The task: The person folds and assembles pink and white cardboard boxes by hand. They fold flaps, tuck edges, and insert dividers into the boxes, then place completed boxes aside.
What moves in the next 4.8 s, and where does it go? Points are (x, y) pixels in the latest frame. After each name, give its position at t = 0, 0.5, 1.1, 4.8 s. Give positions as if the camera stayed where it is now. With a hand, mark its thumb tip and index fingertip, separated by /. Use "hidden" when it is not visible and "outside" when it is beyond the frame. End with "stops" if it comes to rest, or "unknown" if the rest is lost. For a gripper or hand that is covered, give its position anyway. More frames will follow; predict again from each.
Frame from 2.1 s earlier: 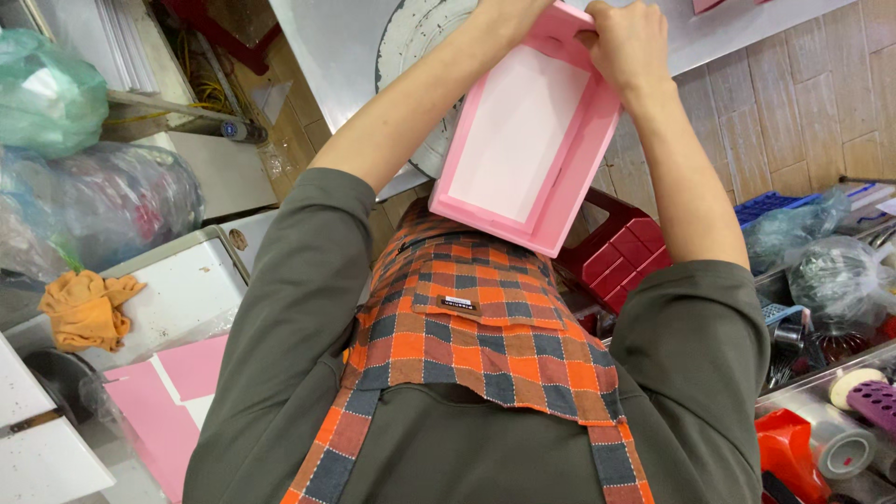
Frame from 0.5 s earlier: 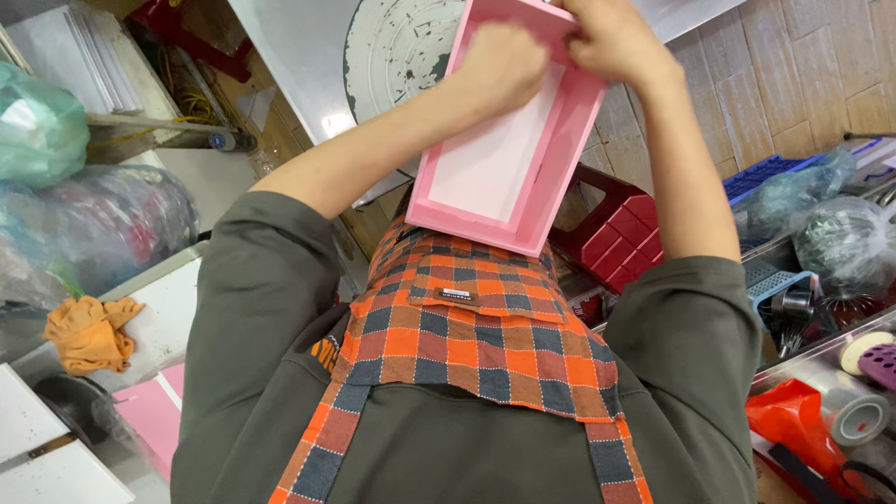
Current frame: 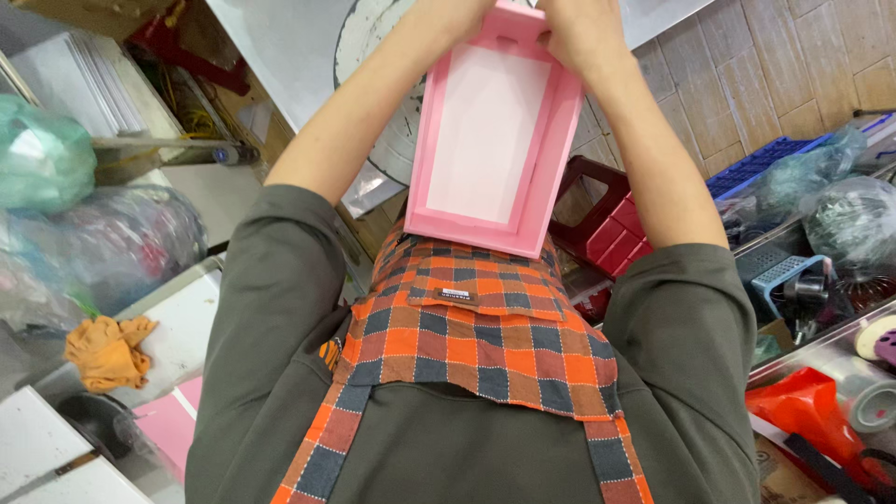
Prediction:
pink open cardboard box: (493, 133) (485, 117) (491, 118) (492, 65)

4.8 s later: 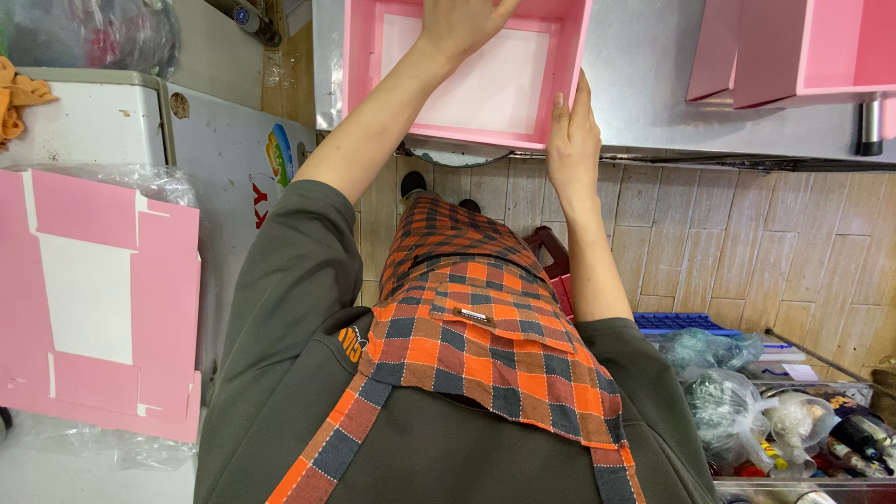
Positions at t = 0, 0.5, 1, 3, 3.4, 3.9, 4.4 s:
pink open cardboard box: (465, 63) (468, 60) (492, 74) (503, 32) (494, 26) (484, 25) (465, 50)
right hand: (562, 96)/(576, 65) (566, 93)/(582, 64) (616, 43)/(649, 2) outside outside outside (517, 23)/outside

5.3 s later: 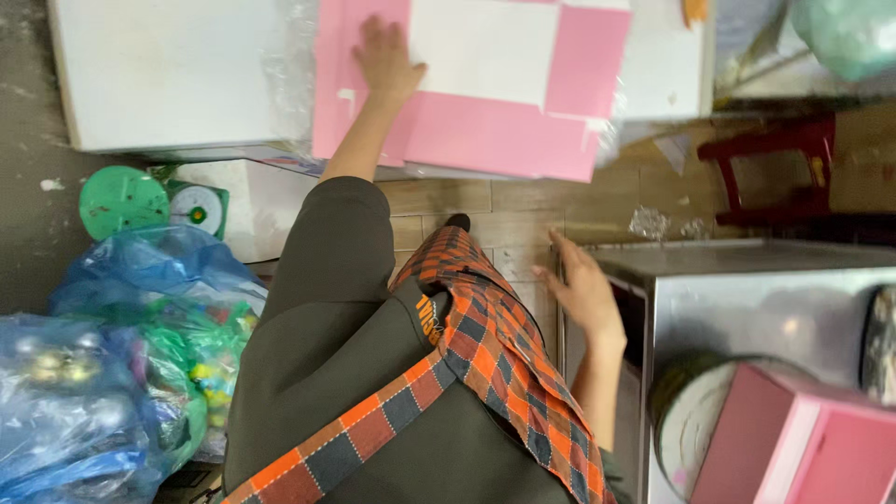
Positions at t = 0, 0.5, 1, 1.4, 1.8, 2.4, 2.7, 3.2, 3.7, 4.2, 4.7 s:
pink cardboard divider sheet: (333, 84) (406, 39) (422, 11) (423, 28) (431, 23) (396, 28) (504, 59) (785, 210) (855, 232) (862, 237) (727, 270)
flat pink and white box blank: (479, 49) (580, 62) (571, 65) (569, 62) (572, 62) (615, 107) stops
left hand: (423, 68)/(395, 23) (439, 33)/(414, 7) (434, 32)/(400, 14) (425, 27)/(419, 26) (444, 28)/outside outside outside (650, 214)/(731, 164) (732, 241)/(772, 244) (724, 243)/(763, 254) (663, 294)/(690, 269)
right hand: (532, 268)/(551, 229) (584, 167)/(565, 171) (571, 167)/(551, 174) (569, 164)/(549, 170) (565, 165)/(544, 169) (530, 175)/(516, 187) (528, 165)/(577, 114) (675, 250)/(775, 254) (732, 277)/(785, 294) (713, 280)/(757, 277) (628, 297)/(682, 293)

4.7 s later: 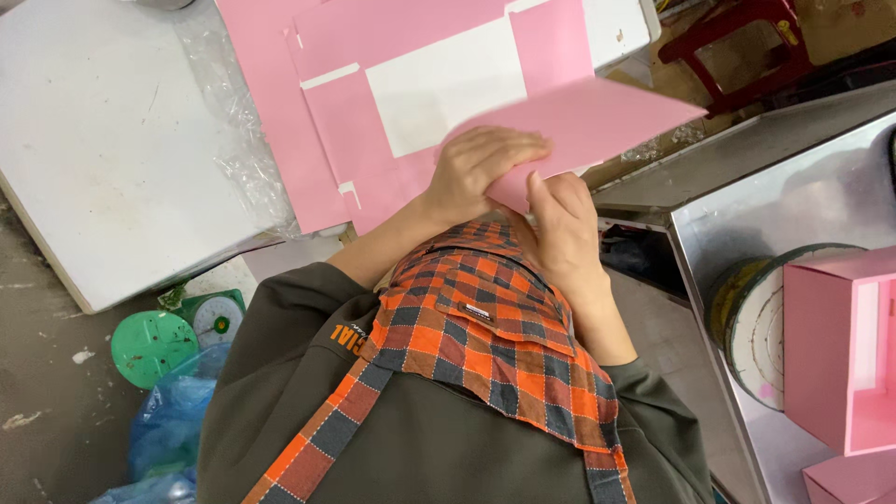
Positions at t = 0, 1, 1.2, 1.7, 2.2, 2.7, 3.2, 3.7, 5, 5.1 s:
pink cardboard divider sheet: (581, 129) (465, 243) (456, 233) (417, 195) (531, 121) (523, 117) (438, 122) (540, 62) outside outside
left hand: (538, 189)/(546, 147) (454, 239)/(448, 225) (438, 226)/(430, 212) (420, 190)/(411, 181) (441, 124)/(425, 69) (474, 221)/(462, 130) (425, 150)/(416, 22) (480, 43)/(508, 15) unknown
right hand: (508, 209)/(535, 174) (476, 223)/(490, 216) (488, 203)/(496, 203) (424, 200)/(434, 192) (568, 170)/(598, 147) (526, 170)/(565, 157) (445, 166)/(452, 139) (501, 91)/(524, 67) outside outside

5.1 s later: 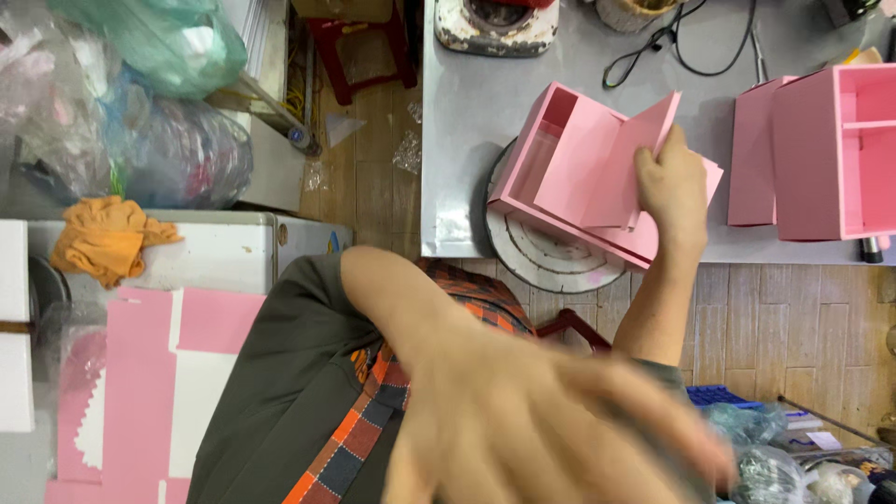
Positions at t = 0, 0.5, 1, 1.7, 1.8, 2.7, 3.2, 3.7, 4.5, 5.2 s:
pink open cardboard box: (595, 175) (628, 172) (628, 164) (626, 169) (629, 170) (619, 180) (622, 181) (621, 174) (613, 172) (621, 178)
left hand: outside/(574, 503) (558, 150)/(558, 97) (557, 162)/(555, 107) (545, 177)/(554, 117) (548, 177)/(557, 116) (586, 227)/(590, 215) (574, 220)/(582, 197) (577, 222)/(589, 206) (558, 156)/(564, 127) (551, 157)/(561, 146)
right hand: (644, 148)/(656, 143) (619, 153)/(635, 148) (612, 147)/(628, 139) (599, 153)/(614, 149) (595, 152)/(611, 148) (592, 149)/(615, 134) (588, 159)/(620, 135) unknown

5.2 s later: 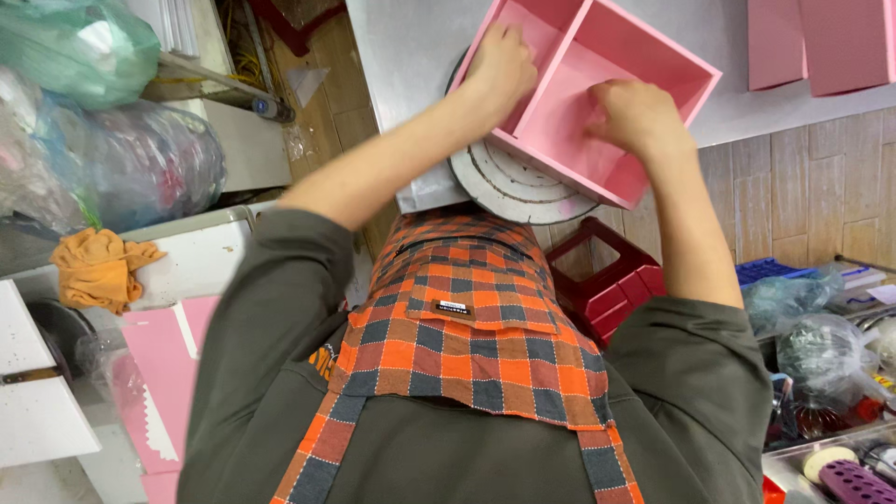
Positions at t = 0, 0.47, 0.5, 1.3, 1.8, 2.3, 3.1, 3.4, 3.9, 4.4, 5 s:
pink open cardboard box: (585, 91) (580, 94) (580, 92) (573, 88) (569, 96) (580, 131) outside outside outside hidden hidden
pink cardboard divider sheet: (552, 70) (544, 74) (544, 73) (534, 83) (533, 94) (544, 128) outside outside outside hidden hidden
flat pink and white box blank: (168, 371) (168, 371) (168, 371) (168, 371) (168, 371) (168, 371) (168, 371) (168, 371) (168, 371) (168, 371) (371, 422)
left hand: (494, 89)/(506, 70) (492, 55)/(519, 21) (487, 62)/(514, 28) (471, 83)/(515, 47) (471, 43)/(473, 30) (453, 150)/(453, 114) (675, 143)/(680, 103) (673, 159)/(664, 125) (586, 242)/(565, 213) (482, 331)/(440, 319) (451, 370)/(411, 362)
right hand: (584, 131)/(597, 93) (575, 189)/(597, 82) (578, 189)/(597, 81) (589, 185)/(586, 79) (660, 75)/(679, 37) (705, 158)/(672, 144) outside outside (717, 129)/(737, 96) (533, 276)/(518, 270) (480, 314)/(464, 303)

